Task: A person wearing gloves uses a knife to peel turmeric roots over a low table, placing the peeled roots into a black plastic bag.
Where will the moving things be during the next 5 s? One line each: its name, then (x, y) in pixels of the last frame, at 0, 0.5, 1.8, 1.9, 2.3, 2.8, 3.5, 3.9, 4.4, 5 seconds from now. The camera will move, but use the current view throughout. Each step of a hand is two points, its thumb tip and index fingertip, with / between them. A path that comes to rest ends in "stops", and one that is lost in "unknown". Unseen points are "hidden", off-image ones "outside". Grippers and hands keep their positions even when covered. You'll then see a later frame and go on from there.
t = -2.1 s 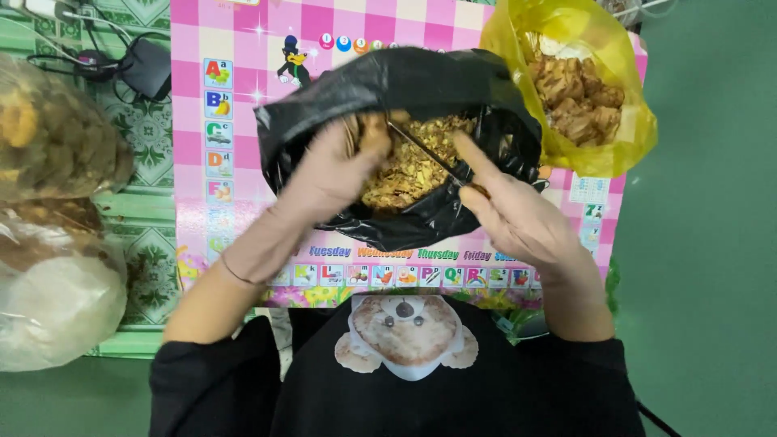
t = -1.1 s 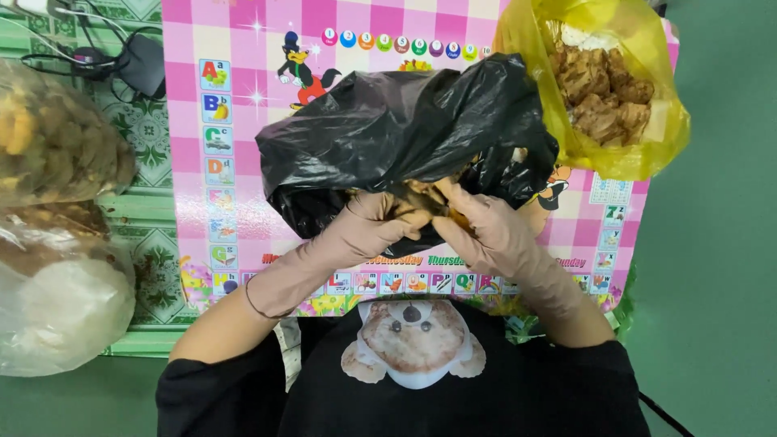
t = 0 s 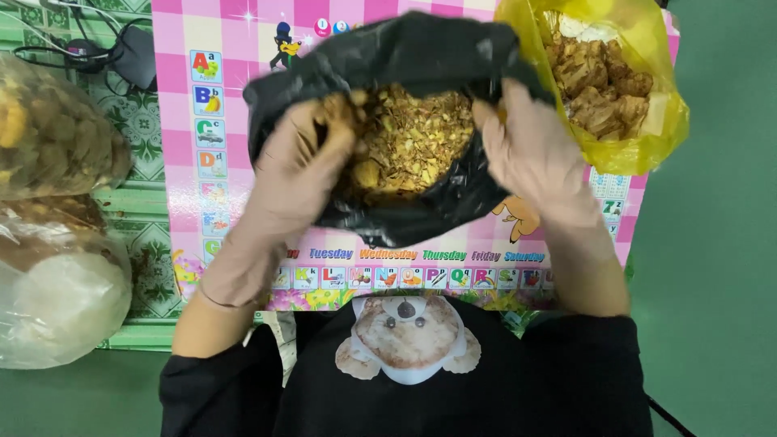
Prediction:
knife with yellow handle: (446, 150) (434, 130) (397, 199) (397, 199) (405, 168) (445, 154) (409, 202) (404, 210) (393, 197) (393, 202)
knobby turmeric root: (336, 117) (384, 162) (384, 208) (384, 208) (389, 194) (407, 218) (399, 194) stops
left hand: (349, 138)/(350, 121) (395, 190)/(392, 124) (403, 217)/(405, 199) (400, 216)/(406, 200) (411, 206)/(406, 185) (419, 231)/(403, 223) (406, 215)/(409, 220) (407, 234)/(412, 223) (393, 227)/(386, 229) (409, 230)/(408, 207)
right hand: (482, 108)/(489, 78) (455, 169)/(452, 116) (424, 221)/(414, 177) (413, 217)/(409, 169) (429, 201)/(421, 162) (454, 183)/(445, 135) (427, 224)/(429, 166) (422, 230)/(421, 180) (410, 218)/(417, 165) (412, 213)/(417, 163)

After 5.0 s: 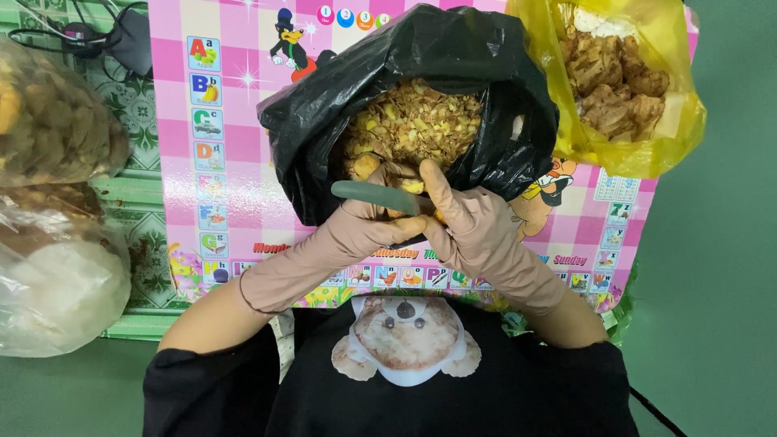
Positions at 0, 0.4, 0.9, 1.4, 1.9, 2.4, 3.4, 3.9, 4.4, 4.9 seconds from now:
knife with yellow handle: (399, 200) (392, 182) (396, 195) (390, 178) (414, 140) (398, 189) (415, 171) (403, 211) (397, 201) (412, 161)
knobby turmeric root: (404, 191) (394, 194) (399, 177) (390, 193) (393, 181) (396, 184) (390, 189) (399, 200) (398, 206) (392, 202)
left hand: (415, 229)/(415, 205) (408, 208)/(400, 220) (413, 219)/(416, 208) (405, 204)/(409, 210) (414, 217)/(404, 141) (409, 214)/(410, 218) (418, 218)/(418, 183) (412, 230)/(416, 203) (406, 221)/(411, 218) (419, 232)/(405, 194)
right hand: (418, 212)/(426, 161) (426, 200)/(412, 156) (426, 213)/(422, 158) (425, 198)/(408, 159) (438, 182)/(430, 140) (421, 213)/(416, 159) (435, 204)/(431, 153) (426, 228)/(415, 178) (420, 221)/(410, 184) (437, 195)/(424, 144)

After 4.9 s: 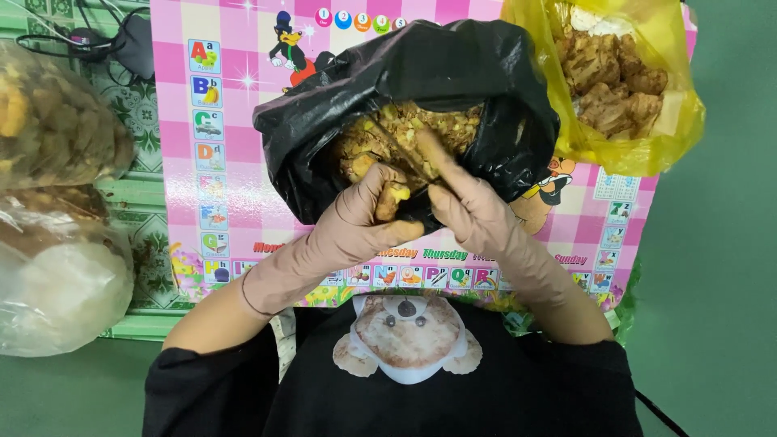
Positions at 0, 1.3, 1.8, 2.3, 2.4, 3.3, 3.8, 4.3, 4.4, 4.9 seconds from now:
knife with yellow handle: (410, 159) (388, 194) (390, 198) (415, 184) (393, 199) (402, 192) (387, 189) (394, 198) (391, 197) (384, 179)
left hand: (418, 231)/(404, 193) (413, 237)/(407, 210) (398, 243)/(411, 224) (404, 227)/(411, 198) (405, 230)/(411, 205) (411, 230)/(417, 207) (410, 235)/(418, 211) (411, 236)/(409, 221) (412, 239)/(408, 224) (409, 229)/(416, 208)
right hand: (435, 193)/(422, 142) (411, 216)/(402, 182) (425, 216)/(406, 176) (424, 217)/(410, 165) (420, 227)/(408, 168) (431, 215)/(415, 154) (419, 208)/(399, 178) (423, 216)/(413, 155) (421, 217)/(404, 170) (422, 201)/(401, 168)

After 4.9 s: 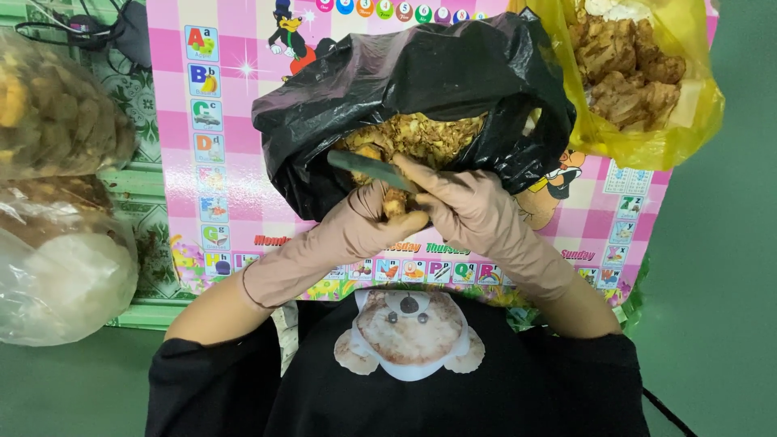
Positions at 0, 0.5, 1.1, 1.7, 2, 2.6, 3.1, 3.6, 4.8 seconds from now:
knife with yellow handle: (388, 174) (440, 147) (420, 207) (413, 216) (410, 217) (413, 186) (453, 150) (433, 182) (407, 181)
knobby turmeric root: (395, 200) (399, 195) (402, 188) (402, 193) (401, 194) (402, 192) (391, 177) (394, 179) (398, 193)
left hand: (414, 225)/(421, 204) (423, 229)/(419, 184) (416, 214)/(420, 177) (420, 221)/(427, 168) (418, 222)/(424, 167) (411, 219)/(417, 166) (412, 193)/(406, 119) (407, 196)/(413, 127) (415, 208)/(429, 172)
right hand: (427, 197)/(406, 163) (455, 174)/(431, 133) (434, 224)/(428, 164) (428, 225)/(413, 179) (427, 226)/(409, 186) (445, 212)/(420, 183) (467, 164)/(446, 170) (453, 195)/(432, 147) (432, 214)/(420, 167)

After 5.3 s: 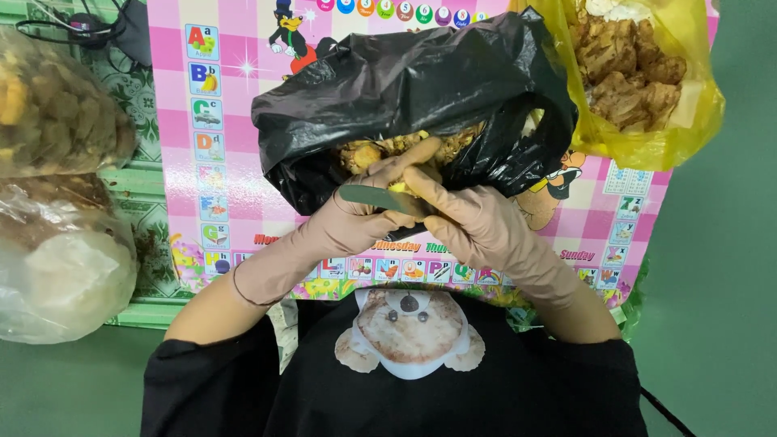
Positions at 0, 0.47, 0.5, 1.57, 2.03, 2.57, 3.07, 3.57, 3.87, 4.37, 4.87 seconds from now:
knife with yellow handle: (403, 203) (408, 208) (408, 208) (444, 151) (441, 148) (420, 217) (416, 219) (411, 204) (411, 191) (411, 216) (400, 196)
knobby turmeric root: (398, 191) (400, 194) (401, 194) (404, 181) (403, 171) (408, 190) (410, 194) (414, 190) (417, 182) (400, 188) (402, 180)
left hand: (412, 224)/(424, 200) (417, 227)/(421, 200) (413, 229)/(420, 199) (413, 195)/(428, 151) (407, 184)/(419, 155) (407, 205)/(416, 162) (399, 200)/(418, 158) (403, 187)/(413, 155) (401, 187)/(412, 150) (398, 200)/(411, 155) (401, 188)/(399, 146)
right hand: (426, 222)/(412, 173) (430, 226)/(419, 184) (431, 227)/(419, 185) (457, 183)/(442, 151) (460, 171)/(443, 129) (437, 236)/(432, 157) (433, 233)/(426, 169) (422, 223)/(424, 175) (433, 213)/(423, 182) (431, 224)/(424, 192) (426, 212)/(417, 187)

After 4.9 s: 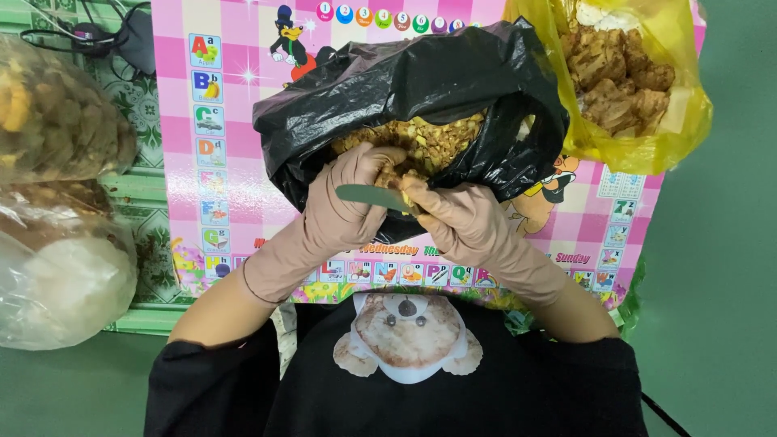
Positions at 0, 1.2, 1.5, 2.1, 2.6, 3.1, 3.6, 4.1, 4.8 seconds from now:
knife with yellow handle: (396, 200) (425, 160) (408, 217) (404, 212) (396, 187) (439, 154) (410, 211) (411, 219) (404, 203)
knobby turmeric root: (398, 185) (382, 185) (389, 191) (401, 195) (400, 202) (394, 194) (403, 196) (408, 201) (407, 206)
left hand: (397, 193)/(395, 151) (386, 188)/(391, 150) (406, 209)/(399, 162) (396, 200)/(403, 189) (392, 200)/(403, 184) (405, 212)/(404, 177) (404, 196)/(421, 162) (405, 217)/(422, 179) (404, 207)/(417, 165)
right hand: (421, 217)/(413, 192) (444, 200)/(434, 145) (422, 242)/(411, 179) (415, 232)/(407, 185) (417, 211)/(407, 175) (442, 193)/(430, 137) (432, 236)/(418, 168) (436, 236)/(418, 178) (424, 218)/(419, 173)

